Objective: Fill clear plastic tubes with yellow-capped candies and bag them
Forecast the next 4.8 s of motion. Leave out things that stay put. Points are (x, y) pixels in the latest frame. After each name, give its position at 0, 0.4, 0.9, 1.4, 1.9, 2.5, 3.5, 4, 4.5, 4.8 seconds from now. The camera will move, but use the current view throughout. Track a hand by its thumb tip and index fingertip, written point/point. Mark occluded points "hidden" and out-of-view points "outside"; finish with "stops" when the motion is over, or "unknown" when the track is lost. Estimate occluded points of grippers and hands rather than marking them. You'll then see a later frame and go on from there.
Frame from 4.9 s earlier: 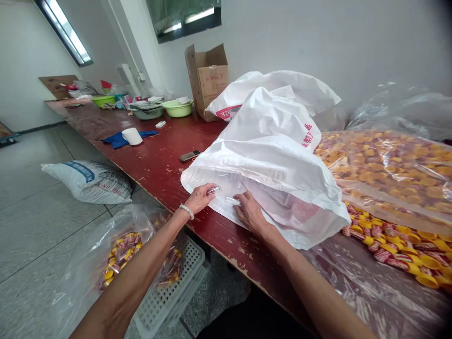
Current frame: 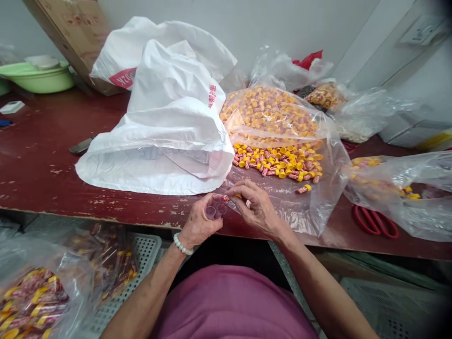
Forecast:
bunch of clear plastic tubes: (215, 209) (218, 208) (226, 205) (233, 208) (230, 203) (232, 204) (227, 202) (231, 203) (233, 203) (228, 202)
yellow-capped candy: (227, 199) (226, 201) (232, 199) (240, 200) (237, 196) (238, 197) (235, 197) hidden hidden hidden
yellow-capped candy: (303, 189) (303, 189) (281, 197) (243, 210) (233, 204) (235, 206) (230, 205) hidden hidden hidden
yellow-capped candy: hidden hidden hidden hidden hidden (259, 169) (226, 194) hidden hidden hidden
left hand: (221, 217)/(225, 201) (224, 219)/(227, 203) (237, 220)/(233, 200) (237, 220)/(242, 204) (234, 216)/(235, 199) (235, 214)/(239, 199) (232, 215)/(234, 202) (233, 215)/(238, 202) (235, 214)/(241, 202) (237, 216)/(237, 204)
right hand: (232, 198)/(225, 195) (241, 201)/(229, 197) (306, 190)/(295, 185) (250, 214)/(239, 208) (260, 194)/(247, 189) (255, 174)/(255, 162) (268, 153)/(270, 154) (244, 202)/(236, 198) (247, 210)/(231, 205) (230, 229)/(233, 183)

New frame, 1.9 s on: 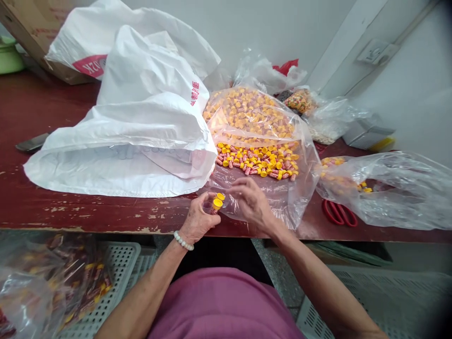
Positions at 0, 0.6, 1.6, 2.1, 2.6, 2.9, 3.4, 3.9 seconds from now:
bunch of clear plastic tubes: (213, 204) (215, 205) (211, 203) (215, 204) (216, 204) (211, 203) (210, 208) (183, 218)
yellow-capped candy: hidden (241, 169) (210, 195) hidden hidden hidden hidden hidden
left hand: (218, 217)/(219, 199) (219, 215)/(223, 199) (215, 216)/(217, 203) (216, 215)/(222, 202) (219, 214)/(224, 202) (220, 217)/(220, 205) (220, 221)/(216, 214) (191, 227)/(191, 219)
right hand: (243, 194)/(230, 190) (238, 174)/(238, 163) (251, 154)/(253, 155) (227, 202)/(219, 199) (230, 211)/(214, 206) (213, 230)/(216, 184) (211, 223)/(206, 197) (181, 235)/(170, 205)

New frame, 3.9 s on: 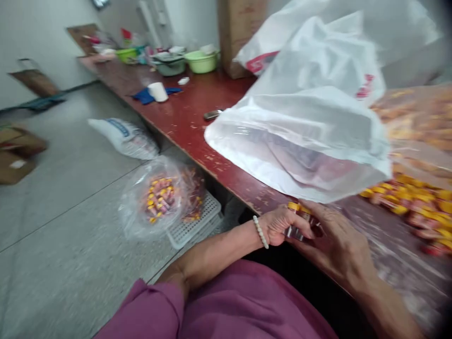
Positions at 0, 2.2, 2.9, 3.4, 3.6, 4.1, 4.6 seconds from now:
bunch of clear plastic tubes: hidden hidden hidden hidden (277, 168) (279, 169) (260, 166)
right hand: (288, 233)/(297, 201) (276, 160)/(277, 143) (292, 161)/(288, 148) (301, 162)/(302, 152) (298, 167)/(301, 154) (294, 171)/(299, 162) (293, 167)/(292, 162)

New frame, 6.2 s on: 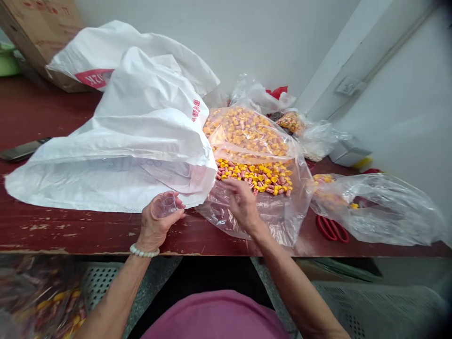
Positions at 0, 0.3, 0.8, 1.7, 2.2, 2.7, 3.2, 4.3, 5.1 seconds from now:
bunch of clear plastic tubes: (165, 205) (184, 215) (209, 220) (202, 219) (207, 218) (212, 218) (212, 216) (217, 219) (221, 222)
yellow-capped candy: hidden hidden (229, 199) (209, 210) (212, 210) (215, 210) (216, 207) hidden hidden
yellow-capped candy: hidden hidden hidden hidden (252, 192) (220, 217) (214, 216) hidden hidden
left hand: (184, 209)/(176, 195) (201, 221)/(195, 203) (218, 229)/(218, 212) (212, 229)/(214, 216) (215, 228)/(217, 214) (214, 227)/(218, 211) (224, 231)/(222, 210) (223, 228)/(226, 216) (219, 232)/(226, 216)
right hand: (231, 192)/(224, 183) (256, 188)/(259, 185) (226, 203)/(228, 199) (250, 185)/(249, 184) (246, 193)/(246, 192) (230, 215)/(223, 206) (256, 193)/(249, 184) (227, 231)/(218, 228) (240, 206)/(234, 202)

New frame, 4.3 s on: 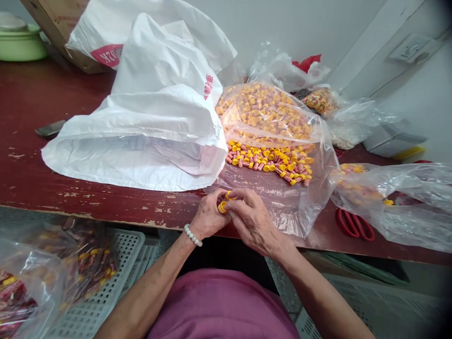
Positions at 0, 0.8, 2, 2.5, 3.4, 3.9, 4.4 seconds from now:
bunch of clear plastic tubes: (223, 202) (228, 206) (203, 209) (64, 259) hidden hidden hidden
left hand: (229, 212)/(232, 200) (225, 215)/(234, 200) (217, 226)/(216, 218) (88, 264)/(91, 245) outside (144, 144)/(151, 135) (165, 136)/(166, 134)
right hand: (232, 215)/(223, 211) (248, 191)/(242, 187) (202, 234)/(197, 202) (145, 263)/(130, 228) (162, 240)/(146, 229) (193, 147)/(188, 138) (187, 147)/(185, 143)

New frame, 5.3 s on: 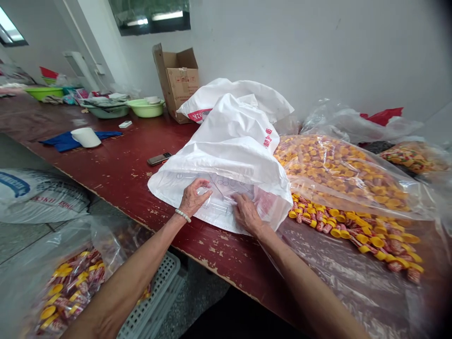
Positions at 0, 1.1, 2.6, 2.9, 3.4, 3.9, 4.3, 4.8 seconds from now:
bunch of clear plastic tubes: hidden hidden (210, 207) (207, 209) (209, 209) (204, 212) (216, 215) (229, 232)
left hand: (212, 192)/(210, 184) (212, 197)/(207, 198) (223, 215)/(218, 199) (218, 218)/(215, 201) (220, 218)/(215, 202) (217, 221)/(214, 207) (229, 222)/(223, 208) (246, 243)/(236, 224)
right hand: (237, 206)/(231, 197) (234, 202)/(237, 195) (222, 205)/(220, 195) (235, 195)/(230, 191) (221, 212)/(221, 204) (232, 218)/(225, 208) (236, 224)/(228, 211) (348, 232)/(345, 223)

